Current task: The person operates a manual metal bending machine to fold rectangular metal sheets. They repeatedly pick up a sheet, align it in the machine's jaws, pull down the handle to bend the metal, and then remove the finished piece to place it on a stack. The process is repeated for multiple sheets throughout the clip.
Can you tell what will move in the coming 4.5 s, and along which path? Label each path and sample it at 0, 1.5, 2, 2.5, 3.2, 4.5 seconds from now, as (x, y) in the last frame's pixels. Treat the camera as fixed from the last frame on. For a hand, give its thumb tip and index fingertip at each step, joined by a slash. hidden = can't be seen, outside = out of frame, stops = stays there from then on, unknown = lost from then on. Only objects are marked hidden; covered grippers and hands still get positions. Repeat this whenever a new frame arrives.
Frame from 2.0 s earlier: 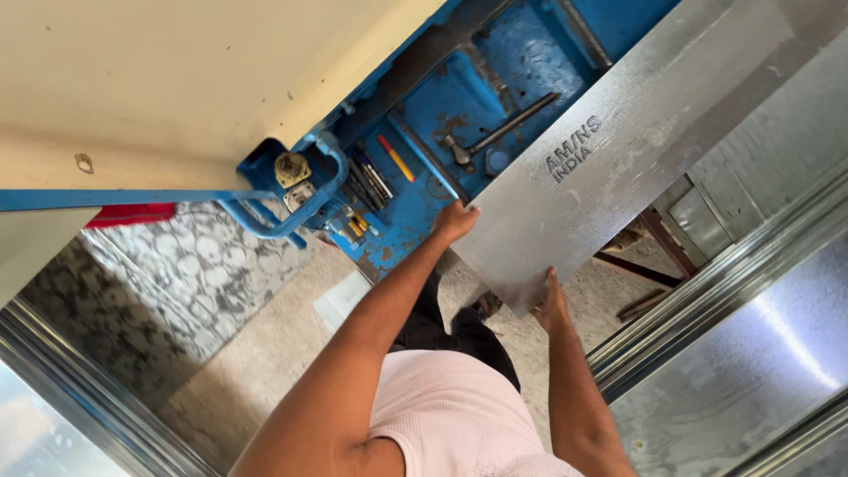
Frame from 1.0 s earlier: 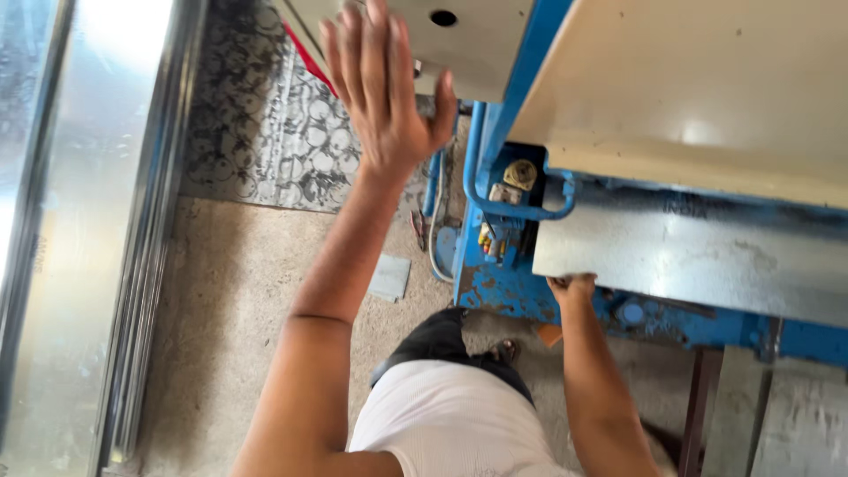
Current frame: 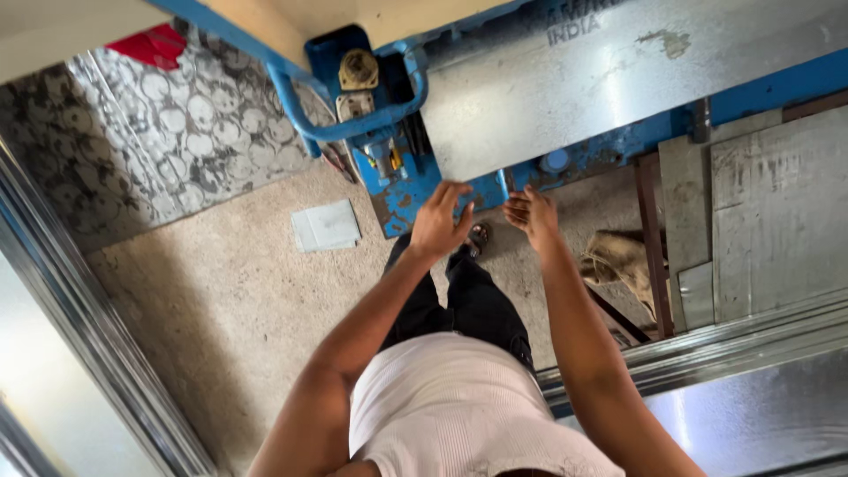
long steel sheet stamped AM/NS INDIA: (636, 73) (594, 73) (578, 92) (570, 76) (494, 53) (705, 44)
left hand: (466, 199)/(465, 185) (474, 133)/(472, 138) (473, 131)/(472, 133) (469, 124)/(468, 127) (419, 96)/(420, 102) (450, 122)/(428, 127)
right hand: (526, 186)/(512, 196) (551, 135)/(541, 145) (546, 144)/(537, 153) (545, 134)/(540, 145) (490, 89)/(499, 108) (521, 150)/(519, 156)

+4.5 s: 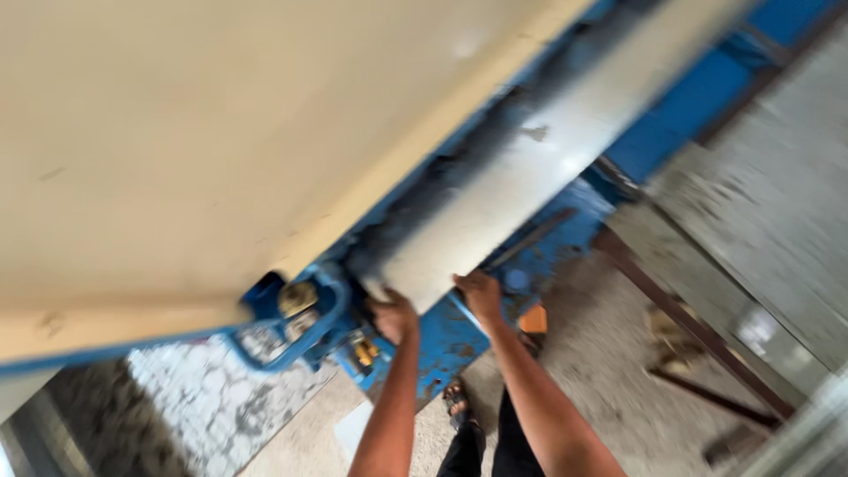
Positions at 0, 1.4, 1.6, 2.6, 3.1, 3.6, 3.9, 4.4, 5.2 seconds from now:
long steel sheet stamped AM/NS INDIA: (530, 152) (481, 180) (469, 188) (510, 180) (507, 181) (514, 184) (576, 198) (801, 346) outside
left hand: (384, 287)/(369, 299) (366, 291)/(352, 302) (362, 287)/(348, 299) (372, 298)/(357, 313) (370, 300)/(353, 315) (375, 303)/(360, 316) (426, 316)/(420, 319) (506, 365)/(488, 368) outside
right hand: (454, 281)/(456, 285) (434, 275)/(442, 284) (433, 272)/(440, 282) (444, 285)/(447, 293) (442, 286)/(444, 295) (446, 293)/(451, 309) (481, 312)/(489, 310) (613, 453)/(622, 443) outside

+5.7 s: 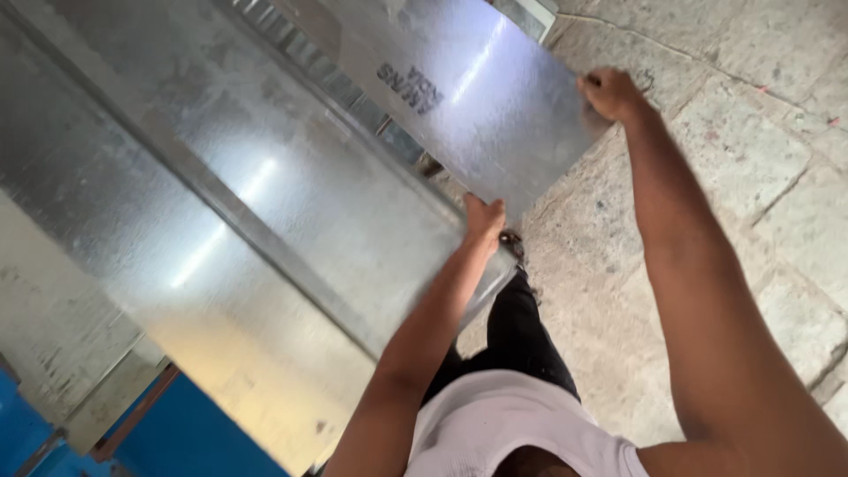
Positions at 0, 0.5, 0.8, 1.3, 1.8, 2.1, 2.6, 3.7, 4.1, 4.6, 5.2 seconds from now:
long steel sheet stamped AM/NS INDIA: (464, 86) (428, 106) (413, 110) (369, 123) (291, 191) (291, 191) (291, 191) (291, 191) (291, 191) (291, 191) hidden
long plain steel sheet with a rust spot: (166, 291) (166, 291) (166, 291) (166, 291) (166, 291) (228, 389) (225, 381) (277, 353) (181, 383) (155, 449) outside
left hand: (500, 202)/(480, 195) (485, 214)/(473, 233) (477, 233)/(460, 239) (448, 283)/(439, 283) outside outside outside outside outside outside outside
right hand: (575, 84)/(584, 93) (527, 96)/(539, 82) (493, 91)/(510, 93) (443, 141)/(443, 112) (298, 431)/(280, 419) (274, 463)/(257, 429) outside/(256, 464) (331, 453)/(343, 452) (306, 443)/(308, 438) outside outside

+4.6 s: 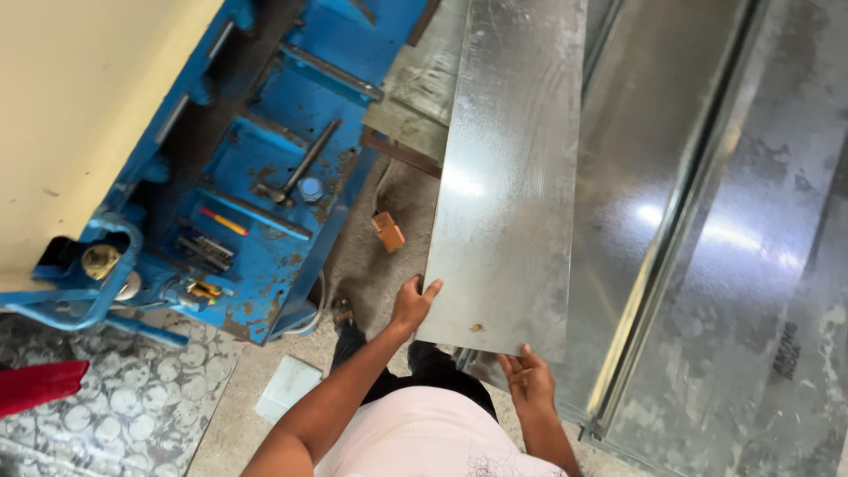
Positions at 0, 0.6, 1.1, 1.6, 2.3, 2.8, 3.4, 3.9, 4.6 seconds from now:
long plain steel sheet with a rust spot: (510, 172) (441, 136) (382, 129) (357, 113) (245, 193) (242, 177) (272, 149) (271, 147) (222, 207)
left hand: (439, 282)/(432, 286) (373, 264)/(358, 262) (304, 236)/(302, 244) (288, 243)/(270, 236) (202, 263)/(209, 264) (204, 258)/(214, 255) (226, 243)/(227, 243) (228, 246)/(233, 247) (180, 267)/(189, 274)
right hand: (528, 345)/(517, 344) (438, 310)/(430, 314) (418, 247)/(429, 248) (383, 235)/(378, 251) (290, 237)/(296, 243) (228, 226)/(235, 219) (266, 196)/(281, 210) (265, 201)/(274, 207) (241, 225)/(247, 228)

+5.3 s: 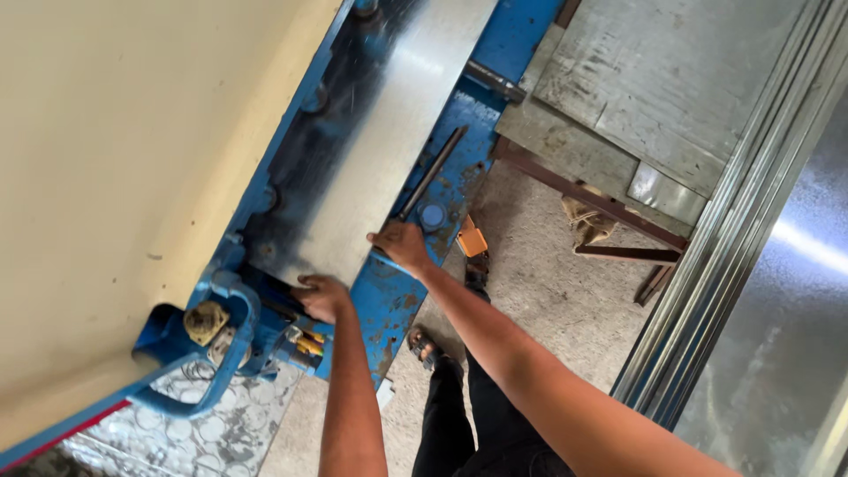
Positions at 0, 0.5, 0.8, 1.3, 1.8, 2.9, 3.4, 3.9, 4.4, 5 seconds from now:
long plain steel sheet with a rust spot: (371, 139) (373, 134) (378, 138) (385, 130) (421, 80) (437, 87) (607, 148) (807, 311) outside outside
left hand: (300, 275)/(298, 286) (304, 273)/(302, 284) (303, 269)/(301, 279) (306, 268)/(304, 280) (318, 259)/(315, 272) (323, 258)/(324, 270) (416, 310)/(410, 315) (548, 322)/(534, 303) (683, 444)/(665, 408) outside
right hand: (370, 238)/(380, 242) (371, 236)/(380, 241) (372, 234)/(381, 240) (375, 232)/(384, 238) (386, 226)/(394, 231) (395, 230)/(406, 238) (543, 278)/(556, 265) (717, 413)/(732, 396) outside outside

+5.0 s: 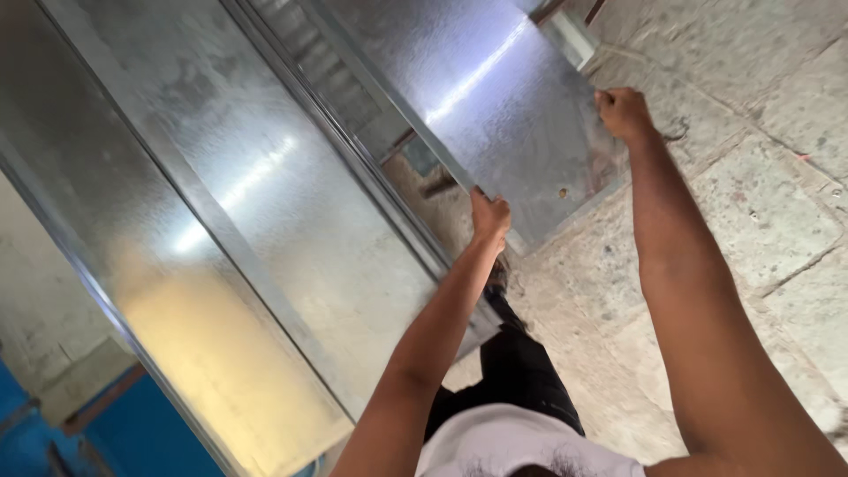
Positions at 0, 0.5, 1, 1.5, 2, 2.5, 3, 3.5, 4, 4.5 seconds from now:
long plain steel sheet with a rust spot: (484, 99) (471, 112) (406, 108) (304, 121) stops
left hand: (498, 198)/(483, 184) (474, 232)/(465, 225) (460, 278)/(456, 267) (319, 454)/(321, 440) outside/(311, 474) (266, 472)/(271, 462) (253, 457)/(259, 447) outside/(210, 472) (226, 466)/(232, 456) (232, 454)/(238, 443)
right hand: (593, 93)/(599, 108) (549, 93)/(562, 97) (468, 127)/(480, 93) (309, 374)/(293, 371) (229, 442)/(248, 417) (240, 410)/(246, 394) (254, 387)/(261, 379) (265, 363)/(270, 354) (256, 368)/(260, 365) (254, 373)/(258, 368)

